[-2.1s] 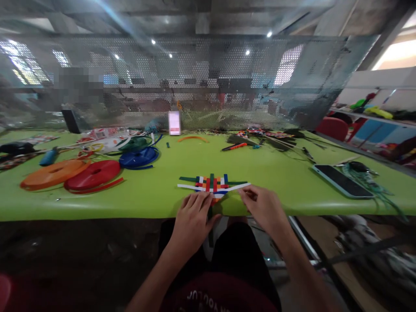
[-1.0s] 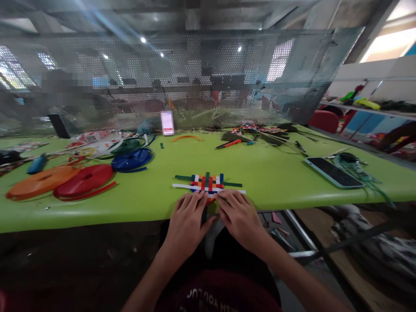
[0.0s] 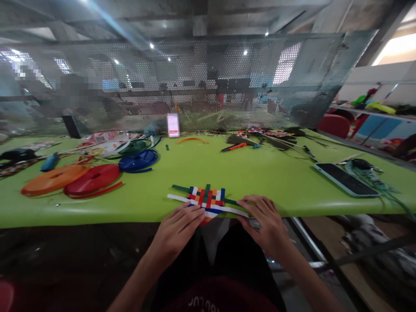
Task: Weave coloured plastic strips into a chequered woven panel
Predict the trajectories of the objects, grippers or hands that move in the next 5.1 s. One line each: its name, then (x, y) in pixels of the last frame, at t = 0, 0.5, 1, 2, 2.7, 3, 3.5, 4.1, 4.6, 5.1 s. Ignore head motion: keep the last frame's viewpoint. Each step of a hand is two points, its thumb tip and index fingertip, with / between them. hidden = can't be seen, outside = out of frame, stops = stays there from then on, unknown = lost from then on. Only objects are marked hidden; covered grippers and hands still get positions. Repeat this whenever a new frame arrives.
multicoloured woven strip panel: (205, 202) (191, 187) (199, 180) (208, 175) (211, 171) (212, 172) (208, 174) (211, 175) (211, 176) (205, 173)
left hand: (194, 226)/(209, 216) (172, 188)/(167, 184) (186, 183)/(180, 181) (209, 189)/(211, 197) (215, 190)/(212, 193) (217, 192)/(217, 191) (222, 196)/(218, 198) (221, 197)/(218, 197) (220, 196)/(216, 198) (218, 193)/(211, 195)
right hand: (241, 214)/(236, 203) (250, 189)/(250, 176) (213, 182)/(212, 165) (235, 155)/(226, 143) (219, 195)/(216, 198) (218, 190)/(219, 194) (218, 190)/(225, 191) (217, 189)/(222, 195) (216, 193)/(220, 197) (216, 191)/(218, 197)

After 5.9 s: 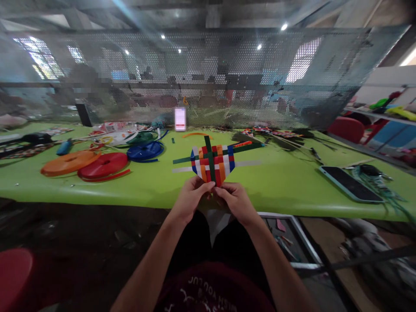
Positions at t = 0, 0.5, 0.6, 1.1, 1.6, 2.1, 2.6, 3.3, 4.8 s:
multicoloured woven strip panel: (212, 164) (209, 168) (209, 168) (210, 162) (210, 161) (209, 161) (207, 160) (207, 159) (214, 149)
left hand: (219, 184)/(214, 184) (221, 187)/(214, 190) (220, 185)/(214, 189) (219, 176)/(215, 182) (213, 168)/(211, 176) (211, 168)/(211, 175) (214, 171)/(213, 181) (215, 173)/(213, 181) unknown
right hand: (213, 188)/(212, 200) (216, 193)/(222, 204) (214, 193)/(221, 203) (212, 185)/(217, 195) (211, 178)/(217, 191) (211, 179)/(217, 190) (211, 180)/(216, 191) (210, 181)/(214, 192) (209, 163)/(214, 174)

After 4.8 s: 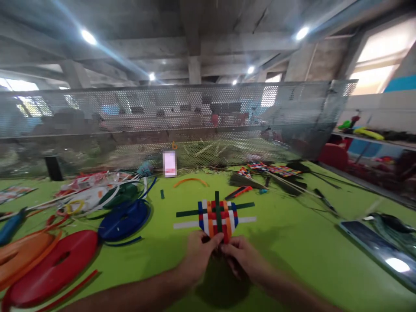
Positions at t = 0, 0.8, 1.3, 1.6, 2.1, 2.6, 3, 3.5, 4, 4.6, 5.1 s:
multicoloured woven strip panel: (218, 218) (217, 207) (220, 208) (220, 209) (222, 207) (223, 207) (223, 207) (221, 209) stops
right hand: (216, 247)/(224, 261) (219, 231)/(224, 240) (222, 234)/(228, 244) (223, 234)/(227, 246) (224, 231)/(230, 243) (225, 232)/(230, 242) (224, 233)/(230, 243) (225, 236)/(232, 244) (225, 237)/(231, 245) (226, 224)/(227, 226) (226, 220)/(234, 229)

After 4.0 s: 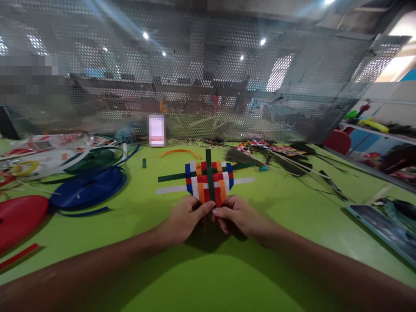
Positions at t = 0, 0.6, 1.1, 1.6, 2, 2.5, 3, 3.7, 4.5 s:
left hand: (216, 203)/(206, 224) (214, 199)/(205, 222) (215, 202)/(207, 224) (214, 201)/(211, 218) (215, 203)/(210, 222) (216, 197)/(212, 215) (215, 197)/(211, 221) (215, 208)/(210, 215) (211, 198)/(210, 209)
right hand: (212, 214)/(219, 223) (215, 199)/(216, 202) (215, 194)/(225, 205) (215, 194)/(222, 209) (215, 196)/(226, 209) (214, 196)/(222, 209) (213, 196)/(222, 210) (217, 194)/(227, 205) (219, 206)/(215, 206)

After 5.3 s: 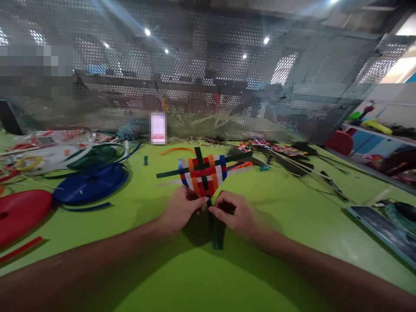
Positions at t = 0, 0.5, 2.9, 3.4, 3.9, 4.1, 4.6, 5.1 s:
multicoloured woven strip panel: (203, 175) (201, 173) (176, 207) (179, 209) (185, 213) (191, 211) (189, 218) (188, 217)
right hand: (212, 209)/(217, 214) (214, 211)/(215, 216) (232, 191)/(221, 191) (227, 194)/(222, 186) (223, 194)/(220, 194) (223, 192)/(221, 194) (223, 212)/(219, 205) (219, 206)/(219, 206)

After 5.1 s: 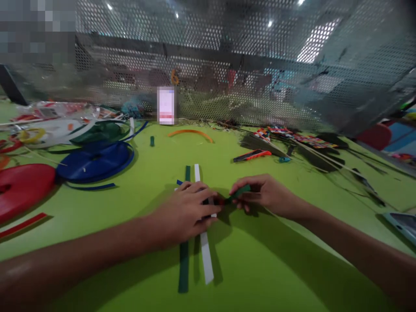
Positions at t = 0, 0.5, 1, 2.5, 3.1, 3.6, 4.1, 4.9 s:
multicoloured woven strip panel: (196, 206) (196, 206) (197, 205) (197, 204) (198, 204) (197, 206) (196, 209) (166, 213)
left hand: (214, 219)/(222, 211) (215, 222)/(218, 217) (213, 221)/(220, 213) (214, 223)/(216, 206) (213, 224)/(215, 215) (214, 222)/(213, 218) (193, 182)/(202, 189) (166, 173)/(170, 174)
right hand: (234, 199)/(231, 197) (218, 194)/(220, 198) (220, 197)/(220, 197) (223, 190)/(221, 191) (222, 193)/(217, 189) (217, 193)/(214, 186) (219, 199)/(218, 191) (220, 183)/(235, 192)

